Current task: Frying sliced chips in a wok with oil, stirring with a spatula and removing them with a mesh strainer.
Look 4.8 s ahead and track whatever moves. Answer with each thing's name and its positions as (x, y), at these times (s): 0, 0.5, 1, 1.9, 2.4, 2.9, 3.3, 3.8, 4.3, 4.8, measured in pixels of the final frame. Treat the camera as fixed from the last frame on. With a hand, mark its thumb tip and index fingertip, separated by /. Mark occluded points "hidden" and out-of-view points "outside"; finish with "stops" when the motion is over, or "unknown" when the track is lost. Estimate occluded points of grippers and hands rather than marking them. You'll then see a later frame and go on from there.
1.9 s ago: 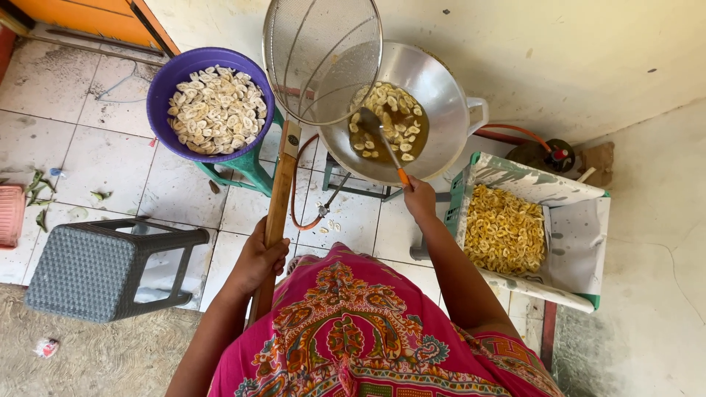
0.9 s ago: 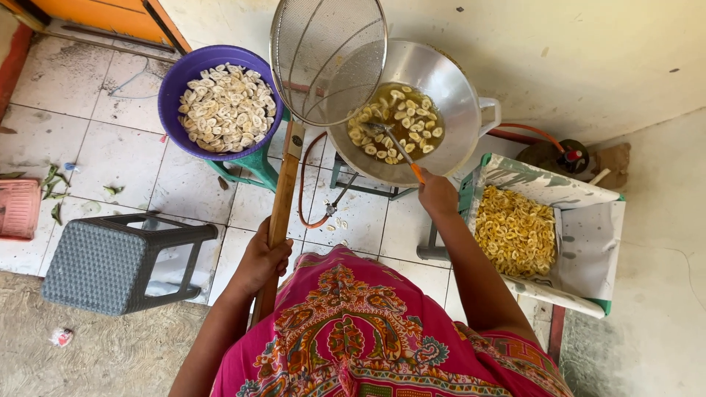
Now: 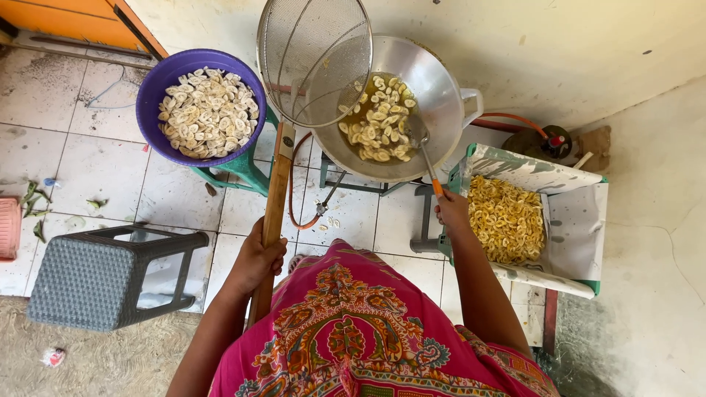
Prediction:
mesh strainer with wooden handle: (286, 140) (282, 142) (274, 147) (273, 151) (272, 151) (277, 148) (276, 150) (273, 152) (281, 150) (286, 151)
metal spatula with orange handle: (426, 158) (395, 173) (386, 150) (394, 123) (398, 126) (406, 134) (417, 132) (407, 120) (437, 160) (384, 171)
left hand: (284, 242)/(277, 219) (281, 246)/(273, 221) (276, 252)/(268, 227) (277, 256)/(267, 231) (276, 254)/(266, 231) (277, 252)/(268, 228) (277, 253)/(268, 230) (275, 256)/(266, 232) (279, 253)/(271, 231) (281, 254)/(273, 230)
right hand: (440, 193)/(441, 191) (417, 200)/(413, 200) (405, 180)/(403, 183) (399, 158)/(405, 150) (408, 164)/(413, 158) (418, 176)/(423, 170) (424, 163)/(428, 162) (417, 152)/(421, 149) (450, 191)/(451, 189) (408, 189)/(406, 194)

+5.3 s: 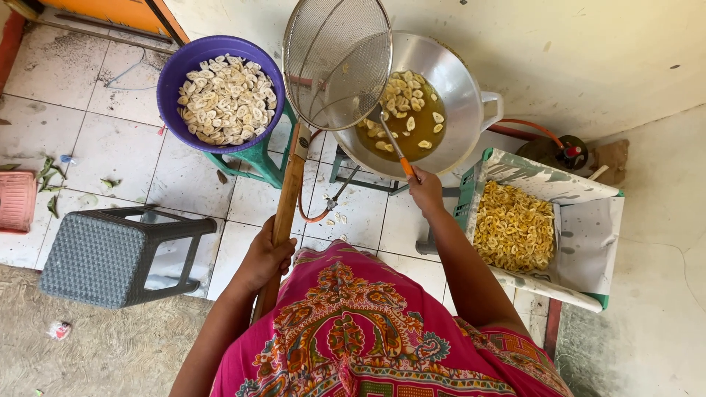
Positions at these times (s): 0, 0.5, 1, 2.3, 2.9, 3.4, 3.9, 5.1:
metal spatula with orange handle: (390, 138) (414, 122) (443, 117) (421, 151) (447, 149) (424, 169) (400, 133) (421, 117)
right hand: (409, 175)/(413, 167) (418, 160)/(424, 151) (441, 150)/(449, 146) (431, 193)/(436, 182) (450, 190)/(456, 184) (444, 202)/(443, 200) (414, 173)/(418, 167) (425, 151)/(430, 146)

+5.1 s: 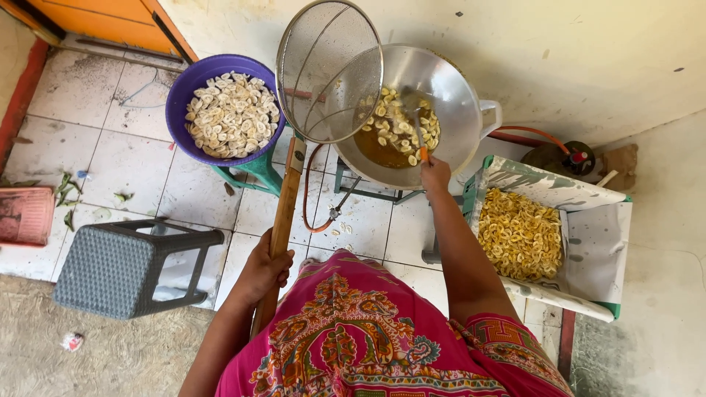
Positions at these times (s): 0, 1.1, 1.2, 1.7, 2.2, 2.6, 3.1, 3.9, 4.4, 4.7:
mesh strainer with wooden handle: (297, 154) (287, 146) (287, 144) (279, 133) (272, 131) (274, 129) (273, 129) (283, 130) (274, 130) (273, 128)
metal spatula with orange handle: (418, 127) (395, 169) (398, 167) (380, 147) (390, 137) (398, 137) (392, 129) (420, 142) (435, 134) (418, 174)
left hand: (291, 255)/(283, 231) (264, 240)/(265, 217) (263, 238)/(263, 214) (253, 225)/(254, 203) (248, 224)/(249, 203) (248, 221)/(251, 200) (245, 221)/(247, 199) (252, 220)/(255, 199) (246, 223)/(248, 202) (247, 221)/(249, 201)
right hand: (423, 160)/(429, 155) (407, 211)/(412, 206) (407, 209)/(413, 204) (389, 183)/(395, 178) (392, 176)/(400, 171) (397, 177)/(406, 171) (390, 166)/(399, 160) (418, 185)/(426, 182) (429, 173)/(438, 167) (424, 209)/(426, 209)

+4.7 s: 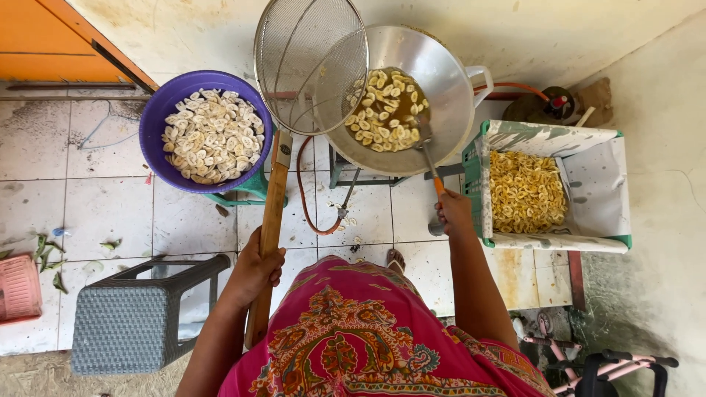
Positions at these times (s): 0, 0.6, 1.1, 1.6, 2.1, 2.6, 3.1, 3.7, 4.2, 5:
mesh strainer with wooden handle: (282, 148) (296, 151) (302, 162) (319, 173) (318, 170) (327, 160) (324, 157) (332, 151) (337, 146) (328, 152)
metal spatula with orange handle: (428, 158) (398, 163) (439, 138) (434, 104) (426, 144) (445, 163) (435, 122) (426, 155) (446, 168) (442, 116)
left hand: (282, 251)/(275, 228) (291, 256)/(284, 231) (310, 265)/(301, 241) (344, 273)/(330, 251) (353, 266)/(335, 244) (352, 256)/(336, 236) (345, 256)/(330, 234) (347, 249)/(332, 227) (347, 242)/(335, 222) (340, 249)/(326, 227)
right hand: (442, 191)/(442, 190) (418, 201)/(421, 191) (447, 179)/(452, 169) (441, 133)/(443, 124) (454, 171)/(449, 153) (475, 197)/(468, 180) (449, 160)/(449, 143) (449, 190)/(445, 173) (474, 207)/(467, 192) (453, 155)/(456, 140)

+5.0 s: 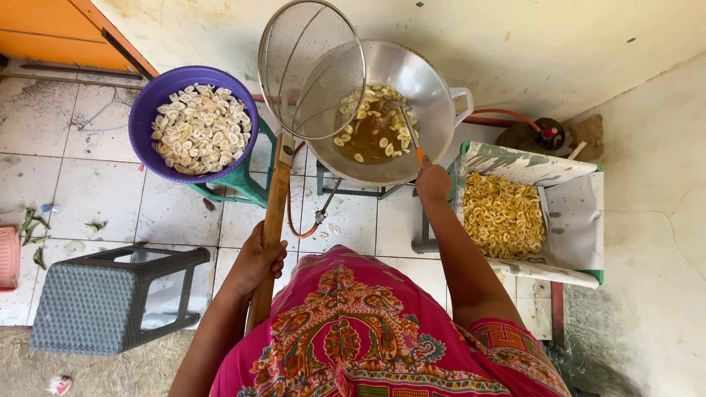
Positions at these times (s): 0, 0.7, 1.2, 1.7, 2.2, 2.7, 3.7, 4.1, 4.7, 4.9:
mesh strainer with wooden handle: (286, 149) (300, 144) (309, 116) (305, 115) (288, 109) (290, 128) (312, 166) (302, 179) (309, 175) (309, 174)
metal spatula with orange handle: (409, 129) (403, 165) (404, 167) (404, 167) (404, 167) (395, 169) (415, 136) (423, 113) (412, 161) (423, 177)
left hand: (285, 244)/(278, 223) (290, 239)/(286, 217) (282, 219)/(278, 202) (266, 224)/(272, 202) (256, 227)/(260, 203) (275, 237)/(274, 212) (325, 256)/(314, 236) (322, 269)/(308, 249) (326, 263)/(313, 244) (325, 261)/(313, 242)
right hand: (421, 168)/(426, 154) (412, 206)/(430, 184) (438, 387)/(428, 388) unknown

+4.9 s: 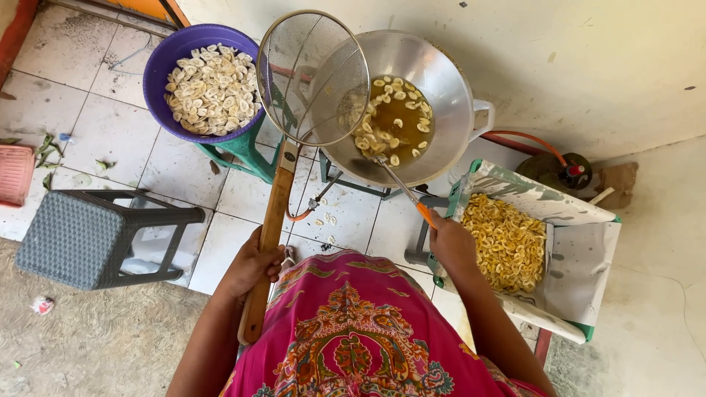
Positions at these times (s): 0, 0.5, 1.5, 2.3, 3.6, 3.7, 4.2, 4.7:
mesh strainer with wooden handle: (289, 156) (291, 155) (260, 136) (251, 133) (245, 119) (243, 118) (251, 117) (254, 122)
metal spatula with orange handle: (400, 184) (392, 169) (371, 166) (382, 145) (360, 108) (348, 116) (373, 176) (374, 168)
left hand: (284, 248)/(279, 226) (283, 248)/(278, 227) (246, 232)/(248, 210) (231, 228)/(235, 207) (225, 220)/(228, 198) (225, 219)/(228, 197) (226, 212)/(231, 191) (229, 216)/(235, 195)
right hand: (432, 227)/(431, 209) (414, 212)/(416, 195) (399, 211)/(401, 207) (399, 193)/(405, 188) (377, 151)/(387, 136) (373, 163)/(380, 146) (415, 229)/(418, 211) (404, 218)/(407, 202)

